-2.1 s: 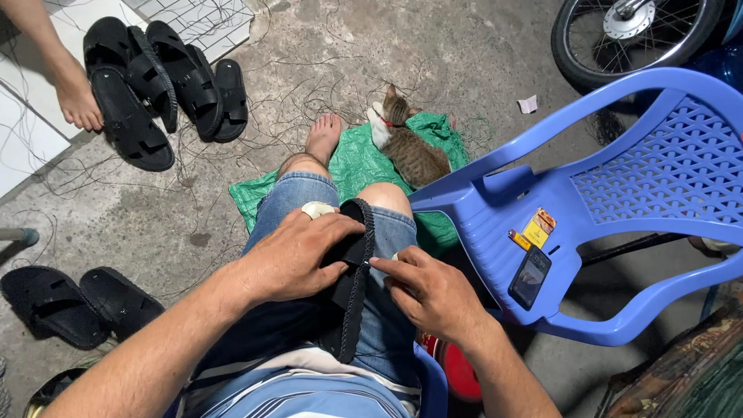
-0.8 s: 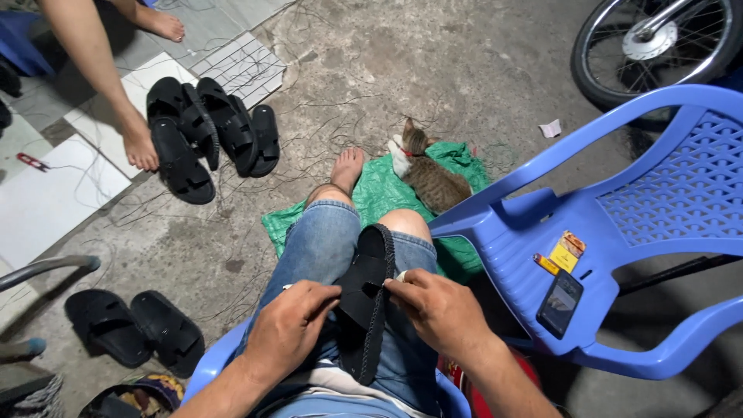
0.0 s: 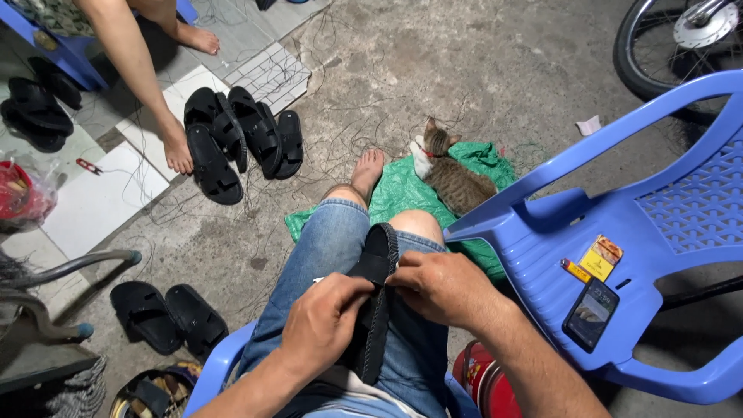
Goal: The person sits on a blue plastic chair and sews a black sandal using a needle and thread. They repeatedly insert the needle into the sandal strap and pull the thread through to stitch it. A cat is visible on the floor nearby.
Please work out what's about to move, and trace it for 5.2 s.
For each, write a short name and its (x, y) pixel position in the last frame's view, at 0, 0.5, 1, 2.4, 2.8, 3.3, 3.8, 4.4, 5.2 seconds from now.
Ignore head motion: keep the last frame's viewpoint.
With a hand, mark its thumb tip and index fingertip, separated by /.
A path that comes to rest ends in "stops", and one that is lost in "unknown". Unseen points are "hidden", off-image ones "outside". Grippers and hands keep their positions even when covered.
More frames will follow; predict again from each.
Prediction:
sewing awl with metal handle: (397, 267) hidden hidden (732, 399) (453, 300) (427, 286) (429, 298) (414, 284) (405, 279)
left hand: (362, 298)/(371, 286) (365, 292)/(358, 272) (357, 291)/(384, 269) (364, 307)/(369, 300) (339, 301)/(330, 301) (345, 301)/(356, 292) (351, 300)/(361, 289) (361, 299)/(366, 238) (381, 298)/(388, 241)
right hand: (403, 288)/(388, 282) (396, 288)/(396, 281) (443, 291)/(415, 266) (581, 359)/(551, 366) (440, 326)/(444, 297) (404, 277)/(404, 276) (403, 288)/(403, 287) (414, 310)/(397, 284) (398, 302)/(390, 277)

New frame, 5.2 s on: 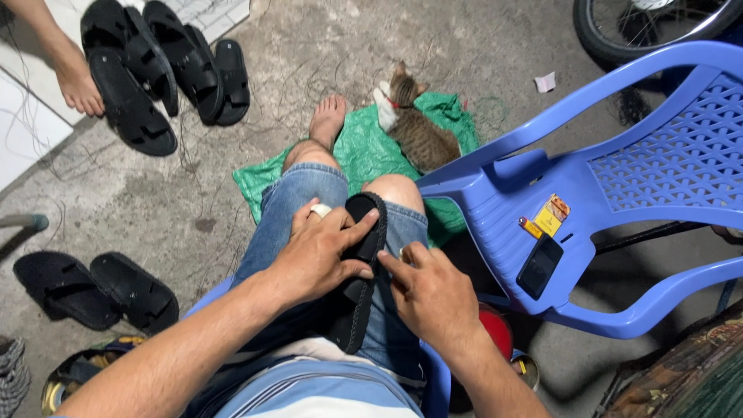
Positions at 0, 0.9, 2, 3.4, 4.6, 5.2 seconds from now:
black sandal: (355, 274) (346, 279) (369, 283) (371, 286) (363, 280) (377, 289)
sewing awl with metal handle: (397, 255) (392, 253) (398, 250) (458, 257) hidden (415, 282)
left hand: (369, 274)/(378, 213) (322, 294)/(329, 256) (365, 284)/(351, 259) (372, 285)/(386, 245) (354, 298)/(357, 289) (342, 318)/(350, 321)
right hand: (391, 280)/(381, 254) (384, 280)/(379, 260) (398, 274)/(394, 268) (460, 289)/(432, 256) (674, 322)/(666, 319) (395, 279)/(394, 278)

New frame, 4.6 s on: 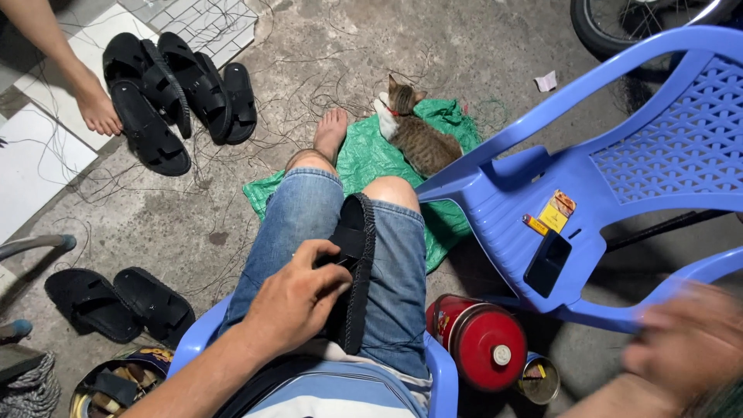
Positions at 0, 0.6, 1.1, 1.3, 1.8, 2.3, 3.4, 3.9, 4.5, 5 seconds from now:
sewing awl with metal handle: hidden (402, 273) (404, 271) (397, 268) (402, 251) (389, 244) (384, 242) hidden hidden hidden
left hand: (342, 288)/(345, 280) (324, 300)/(334, 305) (340, 281)/(337, 263) (332, 278)/(340, 262) (288, 251)/(287, 221) (357, 265)/(359, 218) (326, 276)/(331, 257) (360, 279)/(366, 273) (316, 325)/(323, 316) (365, 285)/(374, 283)
right hand: (669, 304)/(660, 302) (382, 271)/(382, 270) (378, 267)/(376, 265) (371, 261)/(369, 259) (404, 274)/(384, 254) (393, 265)/(374, 248) (381, 263)/(375, 251) (389, 258)/(380, 251) (391, 252)/(382, 250) (384, 252)/(379, 249)

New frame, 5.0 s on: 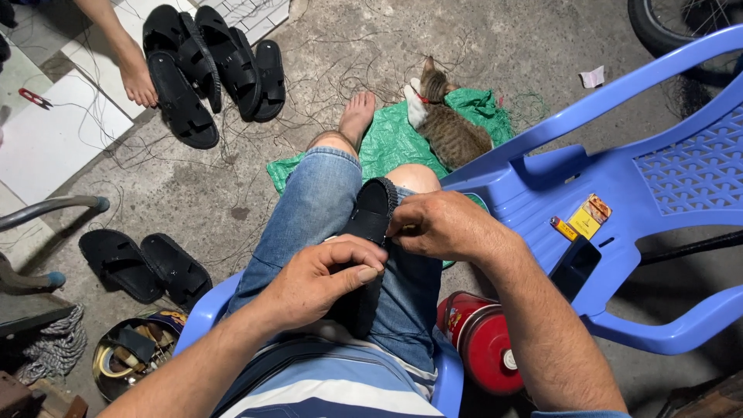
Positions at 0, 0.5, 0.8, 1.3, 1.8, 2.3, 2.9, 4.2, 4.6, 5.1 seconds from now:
sewing awl with metal handle: hidden hidden hidden hidden (458, 219) (431, 249) (633, 265) (426, 260) (427, 265) (430, 249)
left hand: (372, 272)/(381, 271) (357, 252)/(356, 236) (358, 255)/(352, 236) (357, 254)/(355, 240) (357, 254)/(375, 218) (379, 241)/(384, 236) (367, 271)/(370, 263) (343, 276)/(345, 258) (318, 274)/(335, 264) (346, 257)/(349, 196)
right hand: (395, 240)/(391, 237) (397, 242)/(391, 238) (396, 240)/(391, 235) (392, 251)/(389, 244) (462, 248)/(433, 217) (405, 259)/(400, 212) (621, 267)/(617, 257) (396, 255)/(394, 249) (402, 259)/(399, 256) (434, 270)/(422, 236)

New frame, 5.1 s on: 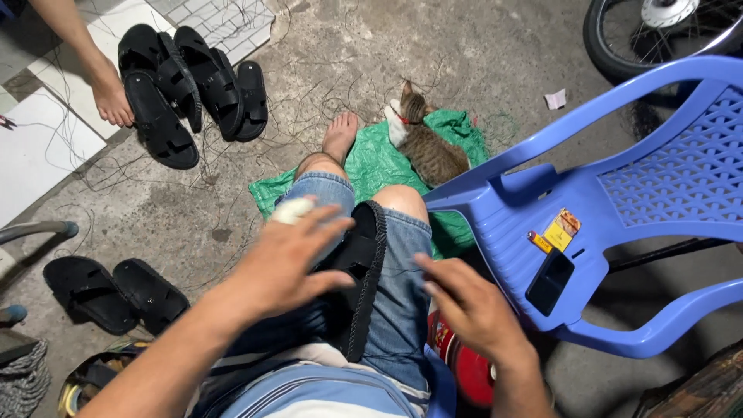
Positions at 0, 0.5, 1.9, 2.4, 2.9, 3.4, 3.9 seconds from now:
black sandal: (358, 279) (358, 277) (356, 272) (372, 284) stops
sewing awl with metal handle: (427, 271) (402, 254) (395, 245) (395, 258) (405, 250) (400, 249) (411, 258)
left hand: (346, 282)/(347, 221) (370, 275)/(372, 219) (322, 303)/(325, 295) (365, 281)/(379, 272) (371, 281)/(351, 265) (369, 270)/(355, 259) (356, 284)/(393, 247)
right hand: (432, 290)/(419, 258) (406, 277)/(386, 256) (393, 267)/(385, 252) (399, 270)/(400, 261) (399, 264)/(396, 258) (397, 263)/(394, 258) (416, 290)/(400, 267)

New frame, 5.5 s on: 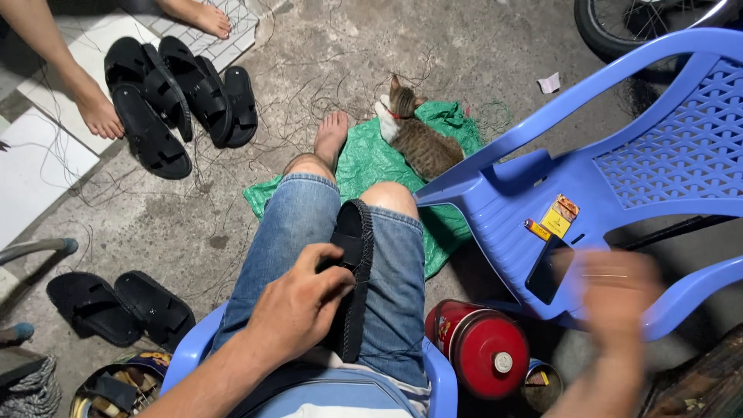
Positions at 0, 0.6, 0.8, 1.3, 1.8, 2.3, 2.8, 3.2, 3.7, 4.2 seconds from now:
black sandal: (349, 279) (352, 274) (352, 274) (346, 279) (341, 275) (344, 267) (344, 264) (339, 263) (348, 273) (353, 275)
sewing awl with metal handle: (606, 276) (420, 270) (417, 272) (405, 277) (427, 244) (389, 237) (379, 231) (371, 227) hidden hidden
left hand: (344, 288)/(348, 281) (334, 360)/(346, 374) (331, 308)/(332, 291) (333, 289)/(342, 277) (237, 261)/(221, 243) (354, 263)/(356, 219) (361, 263)/(365, 216) (315, 281)/(315, 256) (349, 289)/(355, 285) (348, 273)/(331, 260)
right hand: (563, 287)/(570, 277) (398, 266)/(398, 266) (394, 267)/(389, 264) (380, 268)/(376, 263) (425, 267)/(407, 237) (394, 264)/(372, 246) (371, 254)/(371, 246) (372, 250)/(366, 242) (385, 257)/(375, 248) (382, 251)/(382, 245)

